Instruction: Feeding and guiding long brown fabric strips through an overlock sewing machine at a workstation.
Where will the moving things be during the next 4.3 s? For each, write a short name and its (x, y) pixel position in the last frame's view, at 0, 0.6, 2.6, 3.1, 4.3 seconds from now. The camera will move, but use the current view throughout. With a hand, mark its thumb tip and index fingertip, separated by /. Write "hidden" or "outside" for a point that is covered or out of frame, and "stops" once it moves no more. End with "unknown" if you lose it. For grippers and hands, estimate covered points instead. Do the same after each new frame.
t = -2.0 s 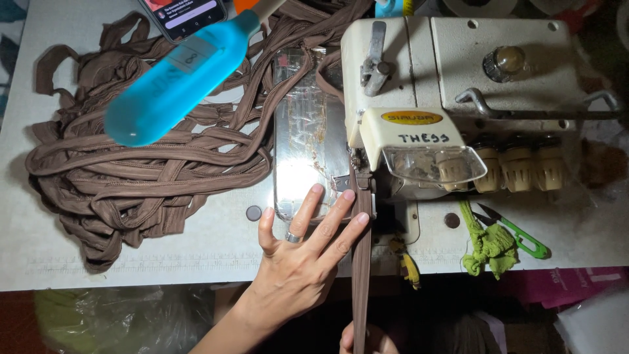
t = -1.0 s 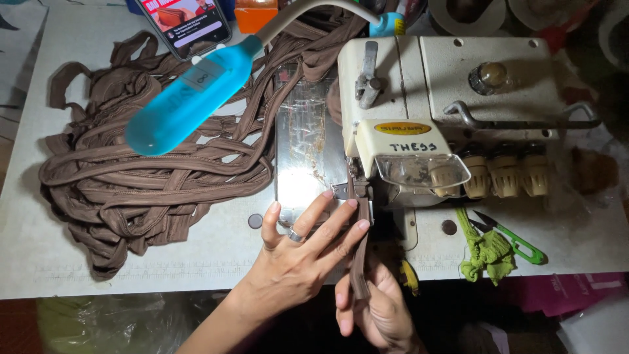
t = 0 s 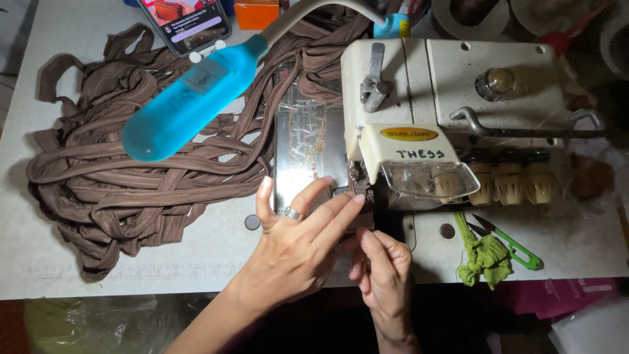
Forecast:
brown fabric strip: (361, 202) (362, 201) (304, 146) stops
brown fabric strip: hidden hidden hidden (348, 322) (355, 290)
left hand: (346, 242)/(357, 197) (355, 244)/(370, 207) outside/(400, 346) (240, 335)/(230, 328) (349, 227)/(329, 229)
right hand: (367, 231)/(346, 246) (362, 249)/(356, 274) outside (450, 332)/(440, 322) (346, 345)/(331, 329)

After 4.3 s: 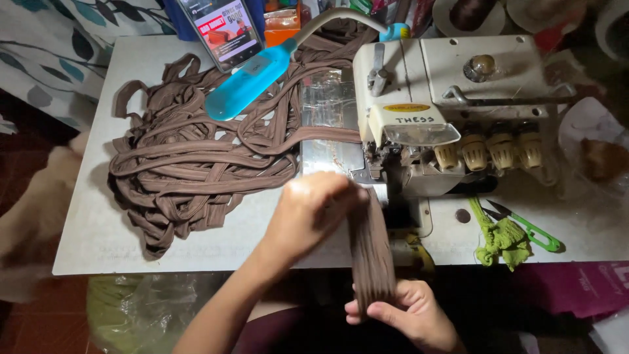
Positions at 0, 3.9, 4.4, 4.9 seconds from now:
brown fabric strip: (372, 256) (371, 242) (372, 239) (375, 245)
left hand: (364, 197)/(348, 200) (346, 238)/(368, 202) (349, 234)/(371, 201) (342, 238)/(369, 204)

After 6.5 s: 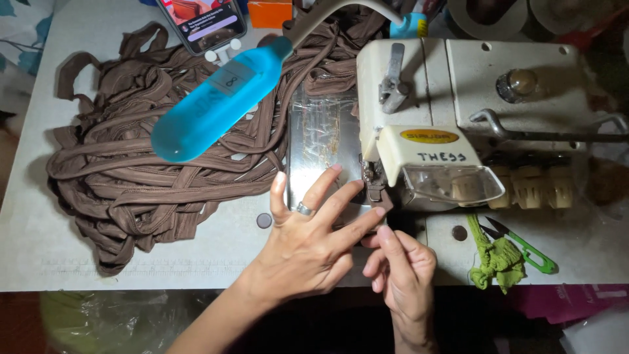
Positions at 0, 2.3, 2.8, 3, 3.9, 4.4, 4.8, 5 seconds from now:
left hand: (353, 249)/(381, 212) outside (30, 95)/(35, 76) (159, 280)/(177, 271) outside/(310, 314) (331, 342)/(349, 317) outside outside

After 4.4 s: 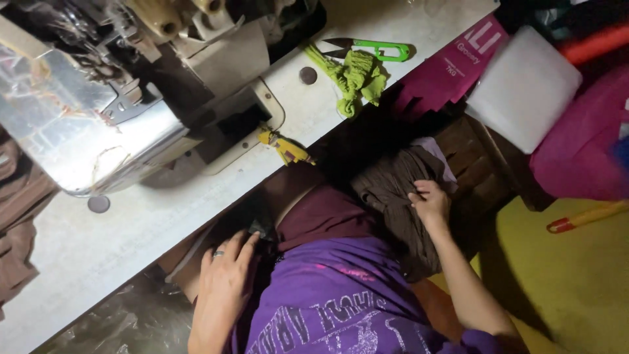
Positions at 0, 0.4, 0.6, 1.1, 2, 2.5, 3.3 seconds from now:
brown fabric strip: hidden (363, 214) (283, 288) (127, 348) (146, 283) (157, 244) (205, 192)
left hand: (250, 261)/(253, 232) (312, 270)/(318, 220) (287, 336)/(292, 257) outside outside (36, 250)/(18, 252) (18, 232)/outside
right hand: (412, 196)/(415, 187) (369, 220)/(365, 210) (317, 272)/(313, 270) (245, 251)/(221, 250) (218, 318)/(186, 271) (241, 257)/(225, 249) (338, 195)/(319, 167)

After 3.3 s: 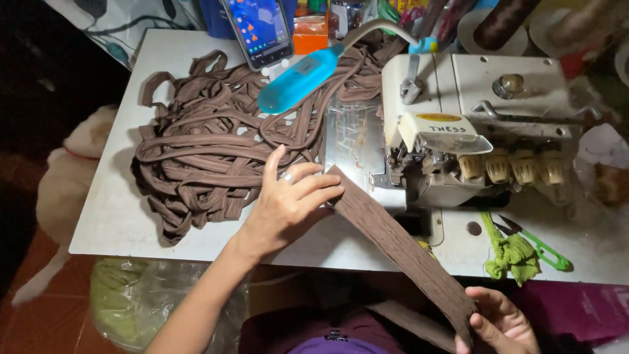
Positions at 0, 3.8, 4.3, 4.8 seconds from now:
brown fabric strip: (405, 251) (389, 239) (389, 243) (388, 237)
left hand: (329, 203)/(340, 187) (376, 229)/(387, 193) (367, 239)/(391, 201) (365, 238)/(394, 203)

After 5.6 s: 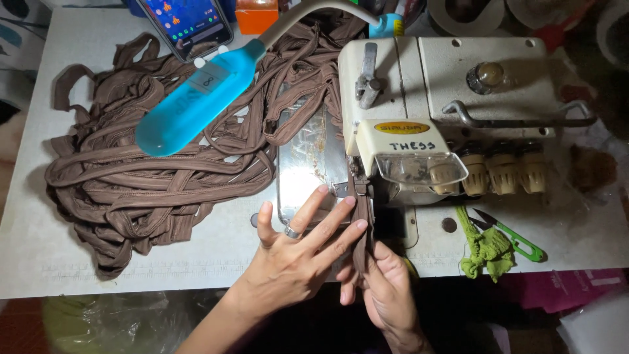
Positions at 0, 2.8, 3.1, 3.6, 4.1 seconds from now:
brown fabric strip: (362, 226) hidden hidden (318, 117) (318, 117)
left hand: (348, 257)/(363, 220) (206, 241)/(216, 230) outside unknown
right hand: (361, 253)/(346, 253) outside outside outside outside/(328, 297)

